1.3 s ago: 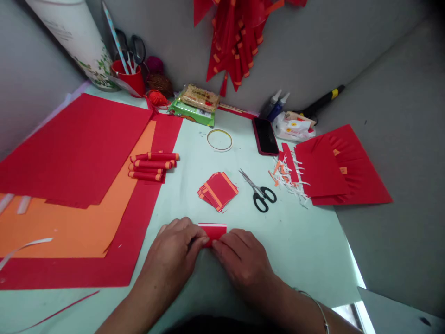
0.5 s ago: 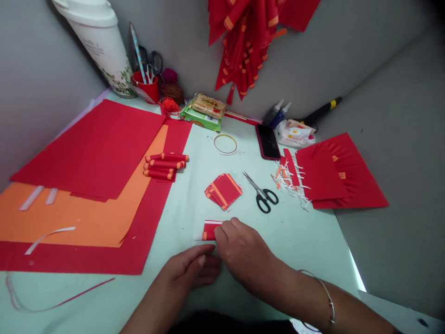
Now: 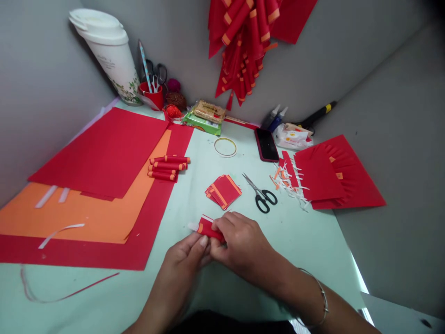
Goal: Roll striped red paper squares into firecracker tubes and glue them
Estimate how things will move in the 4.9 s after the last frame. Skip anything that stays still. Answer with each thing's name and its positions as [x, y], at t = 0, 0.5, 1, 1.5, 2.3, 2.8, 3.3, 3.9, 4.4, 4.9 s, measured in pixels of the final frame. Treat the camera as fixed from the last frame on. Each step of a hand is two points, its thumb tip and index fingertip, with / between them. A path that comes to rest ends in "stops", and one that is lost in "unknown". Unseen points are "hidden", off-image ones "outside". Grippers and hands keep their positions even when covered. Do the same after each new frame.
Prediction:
red paper square with orange stripes (firecracker tube): [210, 230] [208, 216] [207, 217] [206, 218] [210, 227] [209, 230] [208, 229] [202, 227] stops
rolling pen with white cap: [193, 226] [195, 212] [200, 215] [199, 217] [209, 225] [211, 230] [210, 229] [199, 223] stops
left hand: [213, 235]/[220, 234] [209, 220]/[212, 221] [208, 223]/[211, 221] [207, 226]/[210, 222] [206, 234]/[211, 215] [209, 240]/[211, 218] [209, 239]/[211, 219] [205, 232]/[208, 227] [208, 232]/[210, 224] [207, 232]/[207, 223]
right hand: [220, 234]/[217, 236] [216, 223]/[208, 223] [214, 225]/[204, 220] [215, 235]/[202, 219] [206, 241]/[209, 226] [201, 250]/[210, 231] [202, 256]/[207, 228] [196, 266]/[200, 219] [205, 257]/[207, 224] [202, 257]/[202, 223]

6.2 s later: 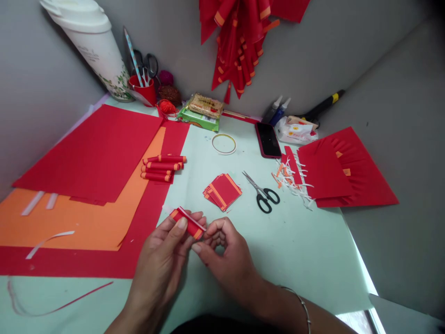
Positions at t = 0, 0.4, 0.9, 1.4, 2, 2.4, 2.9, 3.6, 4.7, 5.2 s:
red paper square with orange stripes (firecracker tube): [188, 223] [191, 225] [191, 229] [193, 238] [194, 239] [204, 245] [205, 241] [213, 244] [192, 228] [189, 225]
rolling pen with white cap: [169, 211] [170, 216] [168, 222] [165, 229] [168, 226] [184, 238] [192, 236] [192, 240] [167, 222] [164, 220]
left hand: [192, 217]/[190, 214] [196, 219]/[193, 217] [198, 225]/[192, 220] [192, 238]/[192, 230] [194, 239]/[196, 230] [208, 245]/[212, 233] [210, 242]/[213, 234] [220, 245]/[216, 234] [194, 223]/[193, 219] [191, 221]/[183, 219]
right hand: [196, 250]/[208, 239] [198, 245]/[207, 236] [198, 242]/[207, 236] [205, 251]/[215, 238] [214, 259]/[216, 251] [208, 258]/[202, 236] [211, 255]/[201, 238] [217, 251]/[220, 239] [207, 239]/[204, 229] [203, 238]/[213, 228]

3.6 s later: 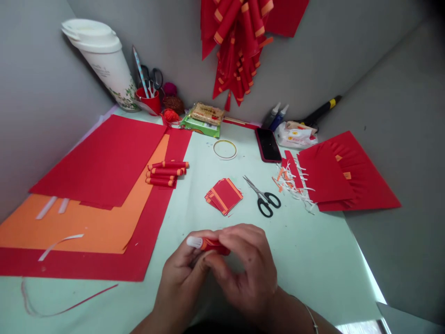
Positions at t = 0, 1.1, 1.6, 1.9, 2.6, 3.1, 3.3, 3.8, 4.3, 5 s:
red paper square with orange stripes (firecracker tube): [214, 246] [195, 231] [191, 228] [193, 230] [198, 229] [198, 229] [198, 229] [198, 233] [197, 232] [193, 235]
rolling pen with white cap: [194, 242] [171, 225] [168, 223] [169, 224] [174, 226] [176, 223] [177, 223] [177, 222] [177, 222] [169, 229]
left hand: [221, 247]/[217, 237] [196, 226]/[195, 222] [194, 224]/[186, 222] [195, 225]/[187, 223] [202, 228]/[197, 226] [205, 227]/[200, 223] [204, 228]/[199, 226] [202, 228]/[197, 223] [202, 228]/[198, 225] [199, 229]/[195, 232]
right hand: [218, 253]/[221, 240] [209, 242]/[206, 232] [205, 240]/[215, 231] [205, 241]/[211, 234] [211, 235]/[214, 233] [210, 238]/[210, 233] [212, 240]/[210, 235] [208, 245]/[214, 237] [206, 246]/[211, 239] [202, 248]/[208, 239]

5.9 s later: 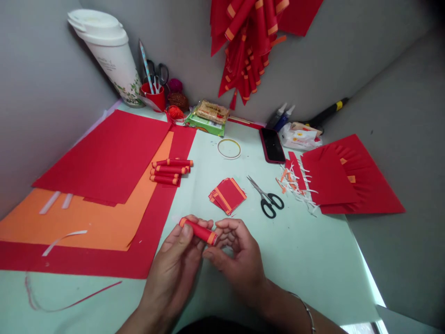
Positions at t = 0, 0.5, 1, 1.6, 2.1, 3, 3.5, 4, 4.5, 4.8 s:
red paper square with orange stripes (firecracker tube): [198, 231] [204, 233] [208, 235] [203, 233] [215, 237] [220, 245] [222, 244] stops
rolling pen with white cap: [178, 220] [183, 221] [190, 218] [186, 219] [209, 234] [218, 245] [220, 244] stops
left hand: [195, 221]/[196, 222] [198, 225]/[200, 224] [203, 225]/[209, 222] [205, 226]/[202, 219] [221, 240]/[218, 233] [219, 247]/[226, 235] [222, 249]/[225, 236] [221, 249]/[224, 235] [224, 247]/[230, 234] [221, 247]/[228, 236]
right hand: [202, 254]/[215, 231] [209, 251]/[215, 240] [214, 253]/[220, 247] [221, 243]/[218, 236] [226, 241]/[216, 237] [229, 237]/[224, 241] [229, 238]/[224, 241] [228, 239]/[222, 239] [231, 241]/[225, 243] [230, 243]/[227, 245]

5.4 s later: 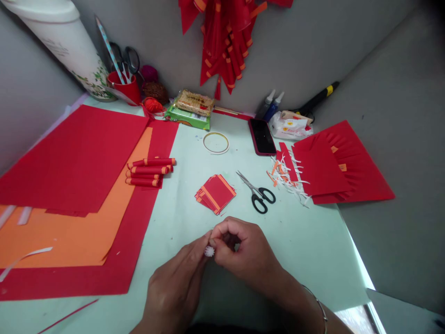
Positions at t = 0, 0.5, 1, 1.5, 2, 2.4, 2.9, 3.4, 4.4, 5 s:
red paper square with orange stripes (firecracker tube): [210, 251] [207, 250] [209, 250] [209, 249] [206, 250] [205, 247] [207, 251] [208, 249] [177, 233] [191, 232]
rolling pen with white cap: [209, 251] [205, 250] [208, 250] [207, 249] [204, 250] [199, 249] [206, 252] [207, 250] [153, 224] [169, 215]
left hand: [207, 255]/[215, 241] [204, 257]/[209, 240] [208, 256]/[211, 239] [206, 257]/[211, 240] [205, 257]/[212, 237] [204, 256]/[209, 234] [205, 257]/[212, 238] [206, 257]/[214, 236] [178, 235]/[175, 222] [193, 228]/[188, 211]
right hand: [215, 247]/[210, 248] [211, 245]/[206, 246] [217, 248]/[211, 250] [213, 244]/[208, 246] [213, 248]/[210, 249] [213, 248]/[212, 250] [209, 243]/[210, 248] [212, 248]/[212, 249] [228, 267]/[224, 273] [197, 254]/[208, 251]

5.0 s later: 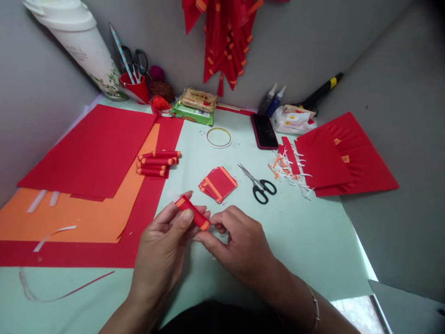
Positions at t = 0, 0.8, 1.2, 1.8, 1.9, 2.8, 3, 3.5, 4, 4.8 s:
red paper square with orange stripes (firecracker tube): [193, 213] [194, 220] [195, 224] [196, 220] [196, 219] [197, 219] [199, 219] [196, 224] [198, 217] [199, 220]
rolling pen with white cap: [174, 198] [175, 202] [173, 208] [171, 211] [171, 210] [170, 214] [173, 215] [172, 218] [173, 209] [174, 219]
left hand: [194, 208]/[191, 195] [194, 212]/[188, 206] [194, 215]/[192, 213] [191, 212]/[191, 205] [188, 210]/[189, 206] [189, 212]/[189, 213] [192, 213]/[192, 210] [192, 218]/[191, 220] [193, 208]/[189, 207] [192, 218]/[191, 217]
right hand: [199, 232]/[209, 231] [197, 236]/[198, 227] [205, 234]/[204, 237] [203, 232]/[196, 221] [203, 231]/[196, 219] [202, 231]/[199, 218] [205, 226]/[202, 221] [203, 221]/[206, 233] [203, 230]/[205, 214] [210, 211]/[214, 230]

